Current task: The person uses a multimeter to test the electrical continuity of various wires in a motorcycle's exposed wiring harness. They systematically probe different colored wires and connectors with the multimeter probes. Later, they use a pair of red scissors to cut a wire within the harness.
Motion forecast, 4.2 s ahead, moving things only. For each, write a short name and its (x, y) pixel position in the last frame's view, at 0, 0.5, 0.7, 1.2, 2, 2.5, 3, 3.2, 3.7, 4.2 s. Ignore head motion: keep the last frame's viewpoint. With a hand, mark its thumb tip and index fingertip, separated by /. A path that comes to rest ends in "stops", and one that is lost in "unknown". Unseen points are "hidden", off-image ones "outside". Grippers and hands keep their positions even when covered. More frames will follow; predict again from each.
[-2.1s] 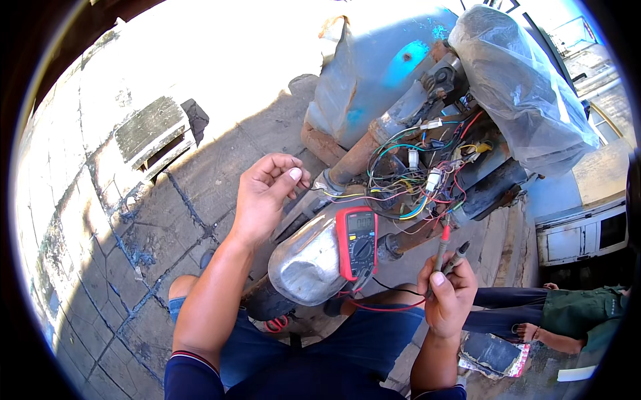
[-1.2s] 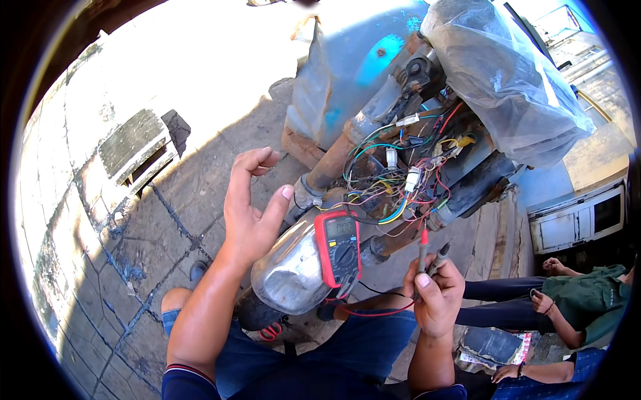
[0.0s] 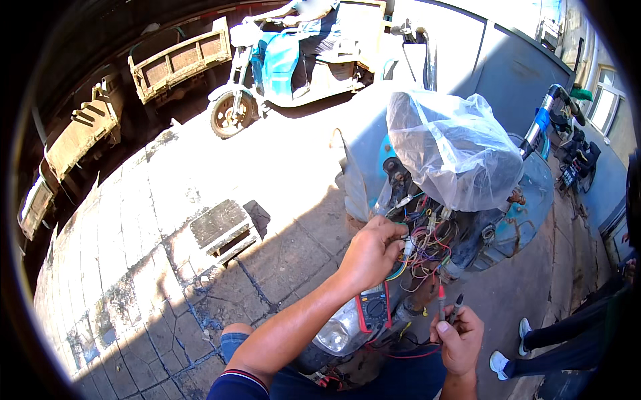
red-tipped multimeter probe: (442, 305) (451, 309) (454, 313) (449, 315) (415, 300) stops
black-tipped multimeter probe: (456, 310) (466, 316) (469, 319) (464, 323) (438, 312) (437, 312) (435, 313) stops
thin dark wire: (408, 240) (403, 245) (403, 247) (404, 258) (402, 270) (400, 272) stops
left hand: (400, 243)/(402, 232) (399, 249)/(401, 242) (398, 250)/(399, 244) (397, 261)/(402, 251) (401, 273)/(404, 265) (398, 274)/(403, 267) (400, 276)/(404, 268) stops
right hand: (441, 323)/(441, 315) (453, 328)/(451, 320) (455, 330)/(453, 319) (449, 335)/(449, 325) (417, 320)/(418, 308) (415, 320)/(417, 309) (415, 320)/(422, 308) (415, 319)/(422, 306) stops

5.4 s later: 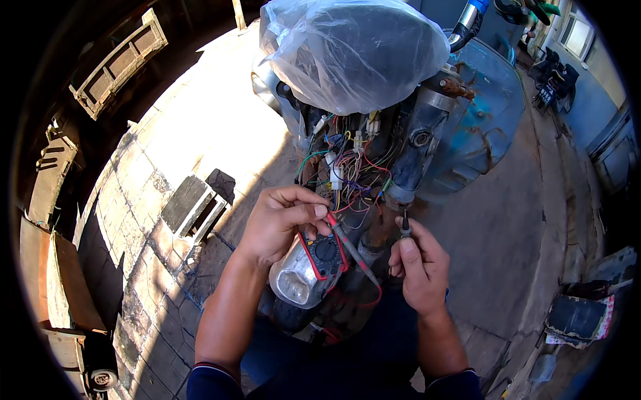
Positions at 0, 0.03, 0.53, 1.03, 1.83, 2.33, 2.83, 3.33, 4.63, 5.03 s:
red-tipped multimeter probe: (351, 247) (351, 247) (346, 247) (347, 246) (343, 248) (341, 248) (340, 247) (340, 247) (334, 256) (339, 253)
black-tipped multimeter probe: (406, 234) (409, 233) (415, 236) (410, 241) hidden hidden (405, 243) (411, 249) (435, 263) (413, 247)
thin dark wire: (330, 209) (330, 207) (325, 207) (326, 204) (322, 204) (320, 205) (318, 203) (320, 204) (314, 208) (319, 208)
left hand: (319, 210)/(324, 203) (319, 207)/(324, 201) (315, 205)/(320, 198) (314, 202)/(320, 197) (309, 203)/(316, 196) (310, 202)/(315, 197) (307, 201)/(314, 196) (307, 202)/(315, 197) (302, 210)/(309, 203) (310, 210)/(315, 204)
right hand: (404, 241)/(397, 224) (409, 239)/(404, 219) (414, 243)/(413, 217) (411, 245)/(411, 227) (324, 261)/(332, 243) (346, 254)/(347, 240) (408, 244)/(413, 234) (419, 246)/(411, 231) (412, 257)/(412, 234) (375, 236)/(372, 218)

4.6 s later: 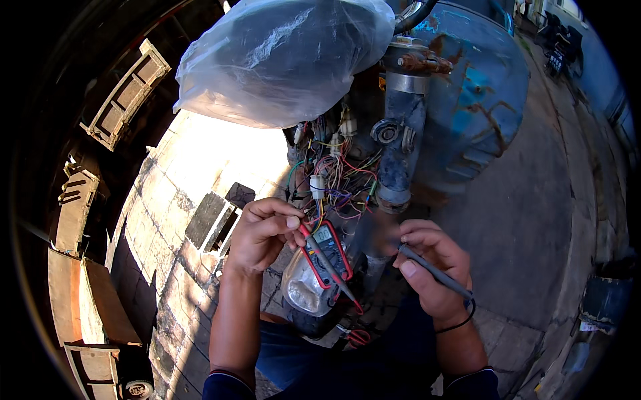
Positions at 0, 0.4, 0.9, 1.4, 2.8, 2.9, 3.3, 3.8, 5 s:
black-tipped multimeter probe: (433, 270) (405, 254) (400, 247) (387, 237) (405, 231) (409, 228) (425, 222) (425, 223) (421, 243)
thin dark wire: (303, 219) (309, 218) (314, 216) (317, 214) (314, 213) (313, 213) (313, 217) stops
right hand: (406, 264)/(405, 239) (363, 245)/(357, 225) (359, 239)/(350, 217) (357, 232)/(351, 213) (379, 219)/(378, 202) (384, 215)/(383, 198) (408, 209)/(404, 193) (409, 211)/(405, 195) (404, 237)/(402, 216)

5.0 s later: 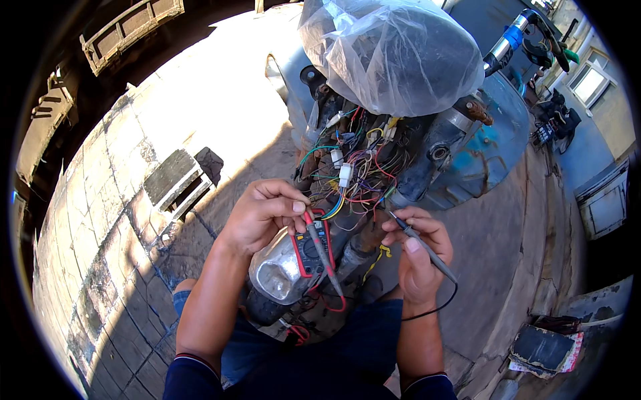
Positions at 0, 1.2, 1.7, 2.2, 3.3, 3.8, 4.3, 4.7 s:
red-tipped multimeter probe: (322, 253) (321, 252) (321, 254) (321, 252) (337, 301) (425, 259) (427, 240) (420, 258)
black-tipped multimeter probe: (425, 248) (409, 239) (409, 240) (417, 247) (381, 305) (436, 288) (438, 262) (434, 271)
thin dark wire: (309, 203) (301, 204) (301, 204) (301, 202) (300, 190) (276, 210) stops
left hand: (296, 206)/(303, 201) (294, 205)/(302, 199) (297, 204)/(302, 199) (295, 201)/(303, 195) (299, 191)/(304, 178) (245, 198)/(245, 182) (166, 229)/(167, 229) (180, 258)/(170, 251)
right hand: (412, 240)/(412, 222) (386, 223)/(390, 205) (386, 223)/(391, 206) (402, 241)/(397, 215) (357, 309)/(353, 282) (423, 285)/(429, 261) (427, 257)/(434, 243) (425, 269)/(433, 256)

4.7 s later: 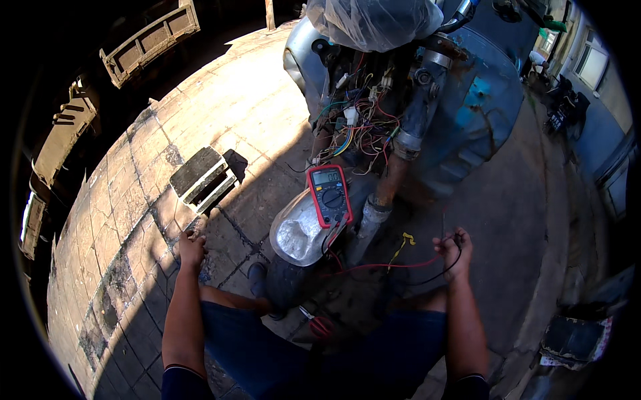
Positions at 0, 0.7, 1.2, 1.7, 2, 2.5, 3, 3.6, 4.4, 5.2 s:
red-tipped multimeter probe: (443, 229) (438, 236) (435, 236) (432, 235) (433, 244) (430, 231) (432, 222) (435, 222) (433, 222) (436, 226)
black-tipped multimeter probe: (458, 242) (455, 243) (453, 242) (450, 242) (448, 241) (469, 253) (473, 243) (479, 243) (478, 239) (480, 244)
white connector with green wire: (343, 80) (343, 80) (343, 80) (343, 80) (343, 80) (348, 83) (333, 65) (327, 65) (330, 69) (332, 74)
left hand: (203, 237)/(194, 232) (212, 232)/(203, 226) (212, 232)/(205, 226) (218, 200)/(215, 193) (290, 121)/(286, 108) (343, 94)/(339, 83) (330, 71)/(331, 71) (315, 73)/(320, 68) (310, 86)/(319, 74) (304, 99)/(309, 95)
right hand: (448, 239)/(456, 227) (445, 243)/(451, 229) (443, 242)/(448, 229) (439, 243)/(446, 228) (438, 244)/(443, 226) (454, 252)/(460, 226) (457, 245)/(463, 218) (462, 244)/(468, 216) (461, 242)/(468, 214) (463, 248)/(471, 217)

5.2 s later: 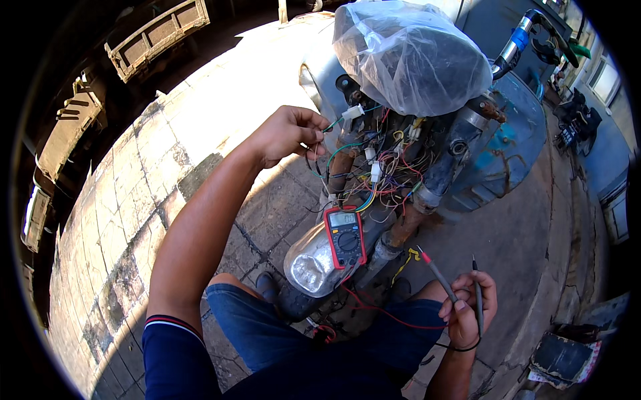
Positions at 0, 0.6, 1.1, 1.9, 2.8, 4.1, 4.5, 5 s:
red-tipped multimeter probe: (441, 278) (442, 268) (439, 259) (428, 252) (440, 257) (413, 249) stops
black-tipped multimeter probe: (478, 299) (474, 294) (470, 289) (461, 279) (471, 284) stops
left hand: (320, 136)/(326, 130) (341, 133)/(337, 119) (357, 118)/(352, 116) (393, 133)/(392, 131) (377, 152)/(382, 135) (380, 123)/(381, 126) stops
right hand: (462, 301)/(474, 271) (457, 299)/(469, 268) (451, 294)/(464, 262) (438, 286)/(456, 254) (450, 290)/(466, 260) (440, 285)/(461, 252) stops

